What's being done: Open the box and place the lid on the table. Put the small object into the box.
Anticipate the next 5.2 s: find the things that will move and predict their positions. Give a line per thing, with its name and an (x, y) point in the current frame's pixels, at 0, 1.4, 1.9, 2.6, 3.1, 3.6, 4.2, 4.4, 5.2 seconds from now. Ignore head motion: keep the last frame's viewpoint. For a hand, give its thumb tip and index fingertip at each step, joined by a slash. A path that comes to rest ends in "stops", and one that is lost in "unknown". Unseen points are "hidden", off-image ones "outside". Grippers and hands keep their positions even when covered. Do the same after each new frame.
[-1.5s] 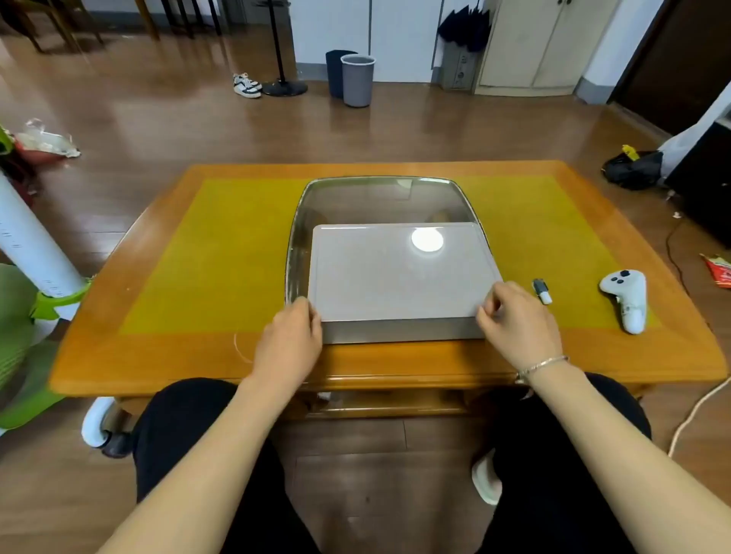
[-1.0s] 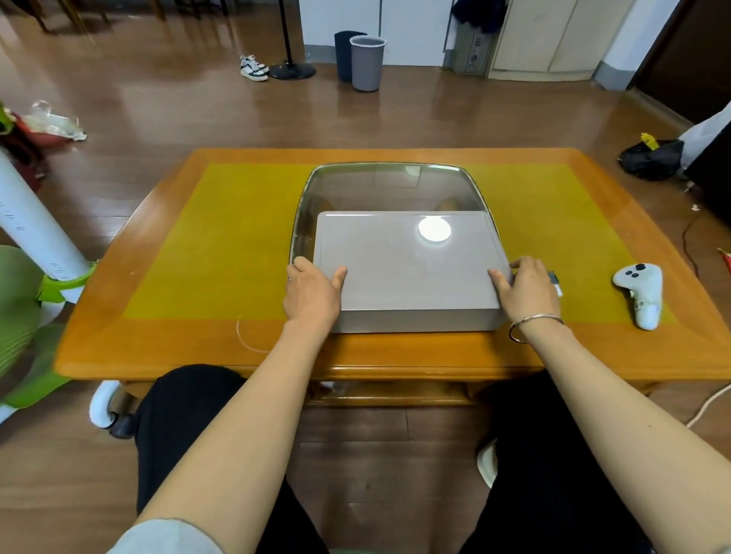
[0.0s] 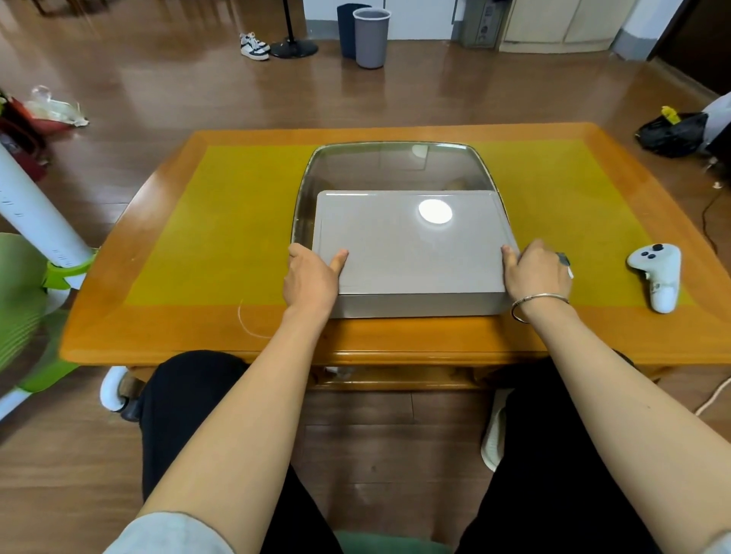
gray box lid: (411, 241) (417, 183) (351, 77) (265, 143) (209, 204) (225, 245) (222, 245) (221, 258) (221, 258)
left hand: (342, 250)/(302, 254) (315, 195)/(277, 203) (259, 69)/(248, 86) (202, 186)/(212, 172) (135, 246)/(149, 237) (163, 271)/(164, 263) (288, 285)/(258, 270) (298, 289)/(257, 264) (272, 298)/(249, 280)
right hand: (510, 244)/(532, 257) (489, 195)/(485, 196) (403, 116)/(413, 130) (335, 181)/(344, 156) (274, 248)/(271, 244) (277, 300)/(275, 283) (293, 277)/(294, 239) (299, 263)/(312, 233) (396, 261)/(409, 238)

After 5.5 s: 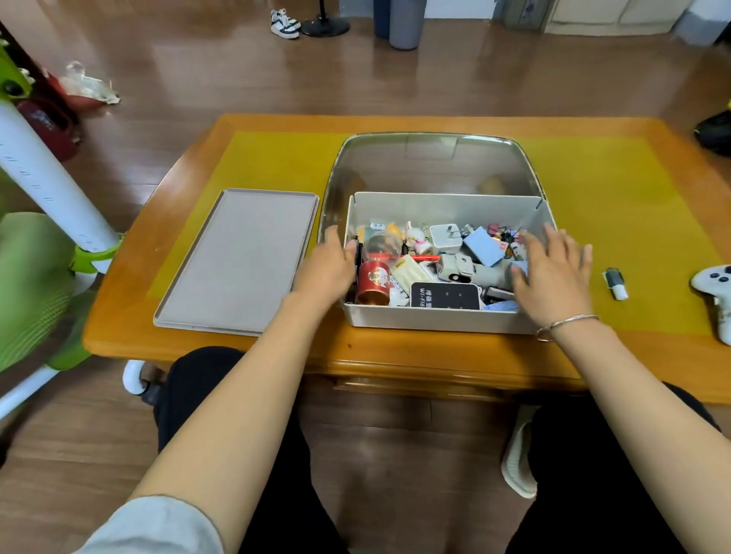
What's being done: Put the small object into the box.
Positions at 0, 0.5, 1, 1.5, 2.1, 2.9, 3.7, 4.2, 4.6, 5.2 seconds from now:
gray storage box: (450, 264) (442, 271) (414, 286) (408, 285) stops
small nail polish bottle with white cap: (616, 283) (616, 283) (616, 283) (593, 270) (559, 225) (499, 231) (516, 228) (511, 227) (508, 229) (506, 238)
light blue rectangular block: (483, 246) (483, 246) (483, 246) (483, 246) (483, 246) (456, 258) (356, 290) stops
left hand: (353, 241)/(337, 229) (344, 260)/(331, 229) (312, 275)/(300, 244) (311, 278)/(298, 241) (385, 248)/(374, 218) (460, 266)/(456, 252) (503, 273)/(490, 254) (460, 264)/(480, 260) (458, 269)/(441, 269) (501, 292)/(470, 280)
right hand: (517, 267)/(529, 231) (559, 291)/(554, 262) (551, 272)/(550, 267) (578, 295)/(586, 275) (552, 229)/(560, 207) (497, 235)/(491, 218) (521, 231)/(509, 218) (515, 228)/(505, 217) (509, 228)/(509, 218) (507, 238)/(509, 231)

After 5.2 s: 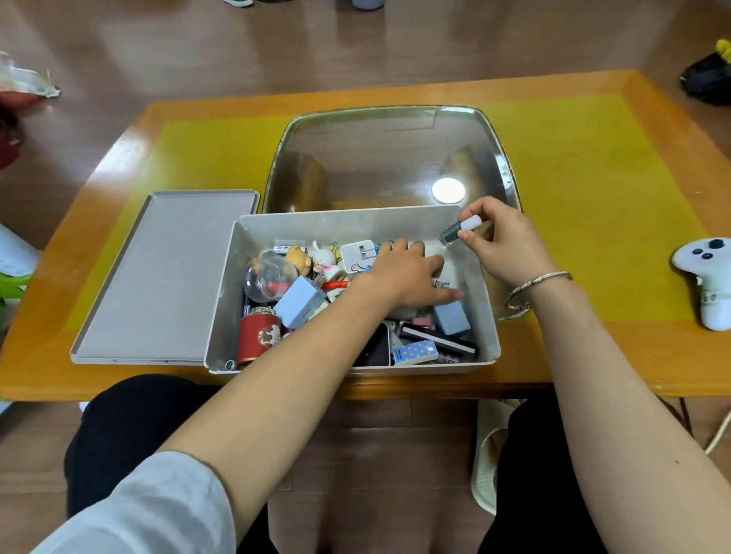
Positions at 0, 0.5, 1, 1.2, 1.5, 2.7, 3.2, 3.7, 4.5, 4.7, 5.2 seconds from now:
small nail polish bottle with white cap: (460, 230) (458, 227) (457, 227) (449, 235) (453, 231) (440, 241) (433, 251) (445, 255) stops
left hand: (459, 292)/(429, 278) (432, 291)/(423, 285) (434, 291)/(418, 286) (431, 286)/(416, 285) (442, 262)/(437, 248) (437, 253)/(427, 253) (437, 259)/(413, 252) (441, 278)/(434, 260) (448, 284)/(447, 253) (449, 288)/(446, 253) (452, 283)/(451, 248)
right hand: (461, 231)/(462, 223) (461, 229)/(460, 222) (463, 221)/(460, 215) (451, 228)/(458, 225) (457, 221)/(456, 218) (454, 221)/(453, 215) (464, 236)/(466, 239) (463, 235)/(466, 235) stops

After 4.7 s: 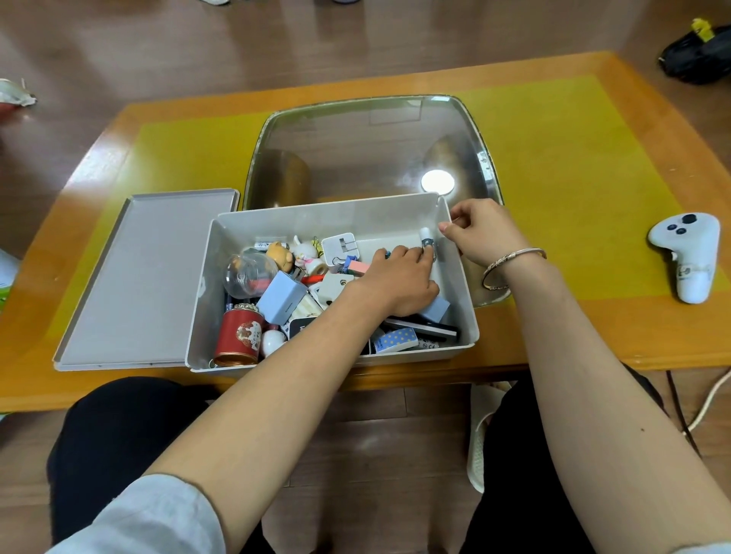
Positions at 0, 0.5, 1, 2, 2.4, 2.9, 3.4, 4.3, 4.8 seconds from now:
light blue rectangular block: (281, 297) (281, 297) (280, 300) (279, 307) (309, 270) (267, 308) stops
small clear plastic cup: (251, 274) (251, 274) (251, 274) (251, 274) (251, 274) (251, 274) (249, 280) (309, 227) (296, 335)
left hand: (430, 275)/(427, 241) (432, 270)/(431, 236) (290, 261)/(292, 244) (222, 293)/(191, 251) (222, 295)/(192, 252) (219, 291)/(193, 251) (217, 289)/(193, 253) (210, 294)/(191, 254) (212, 292)/(193, 253)
right hand: (441, 221)/(445, 223) (441, 219)/(446, 220) (396, 234)/(387, 217) (277, 323)/(277, 292) (310, 258)/(326, 255) (278, 286)/(268, 282) (262, 310)/(261, 262) (286, 241)/(319, 211) (297, 251)/(294, 238)

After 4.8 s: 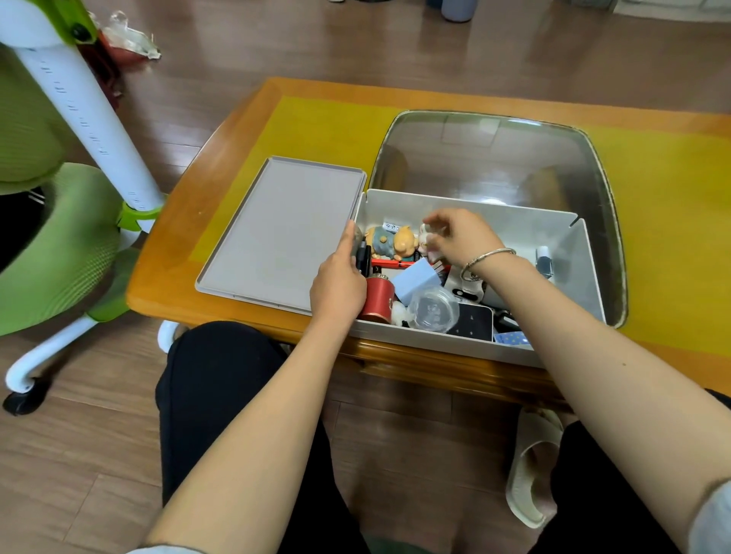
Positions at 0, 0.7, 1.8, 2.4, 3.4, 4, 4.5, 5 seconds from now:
light blue rectangular block: (416, 280) (416, 280) (429, 270) (414, 228) (417, 253) stops
white and pink rabbit figurine: (427, 238) (427, 237) (530, 239) (531, 238) (513, 243) (548, 243) (570, 262) (594, 255)
white rabbit figurine with black hat: (400, 314) (400, 314) (400, 314) (400, 314) (406, 287) (495, 224) (547, 231) (576, 223)
left hand: (352, 255)/(344, 217) (353, 257)/(344, 216) (428, 281)/(427, 261) (409, 234)/(413, 221) (408, 289)/(405, 277) (489, 214)/(488, 221) (543, 212)/(532, 219) (508, 251)/(522, 243)
right hand: (428, 237)/(424, 226) (419, 254)/(425, 223) (521, 249)/(533, 225) (522, 247)/(530, 227) (504, 251)/(508, 232) (544, 227)/(542, 232) (541, 235)/(537, 211) (567, 223)/(581, 216)

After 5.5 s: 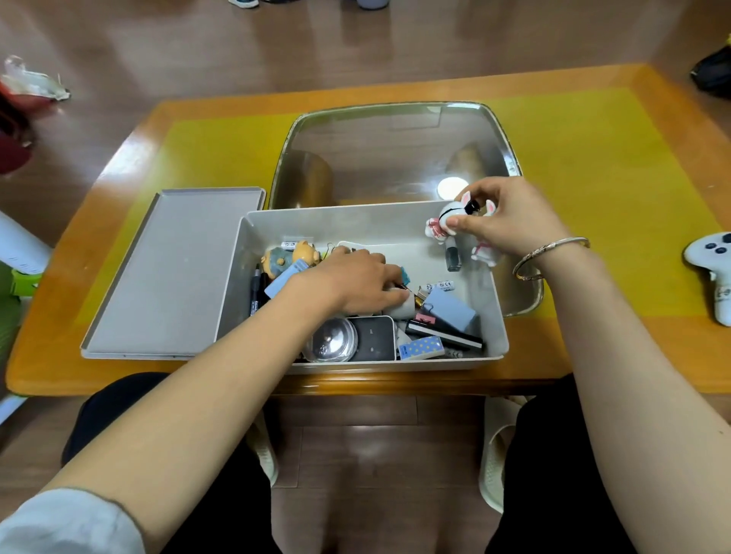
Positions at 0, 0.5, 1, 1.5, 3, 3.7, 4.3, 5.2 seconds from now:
white and pink rabbit figurine: (485, 242) (465, 244) (463, 242) (462, 243) (457, 219) (443, 218) (429, 220) (444, 229)
white rabbit figurine with black hat: (450, 218) (431, 220) (429, 226) (426, 229) (413, 236) hidden hidden (410, 236)
left hand: (408, 286)/(402, 276) (412, 276)/(404, 274) (432, 244)/(421, 214) (429, 248)/(423, 223) (403, 237)/(405, 220) (442, 238)/(441, 212) (431, 237)/(424, 218) (406, 232)/(408, 211)
right hand: (444, 220)/(454, 205) (426, 218)/(436, 208) (420, 225)/(435, 216) (423, 221)/(444, 218) (447, 214)/(458, 201) (438, 218)/(448, 204) (439, 207)/(437, 200) (446, 213)/(446, 214)

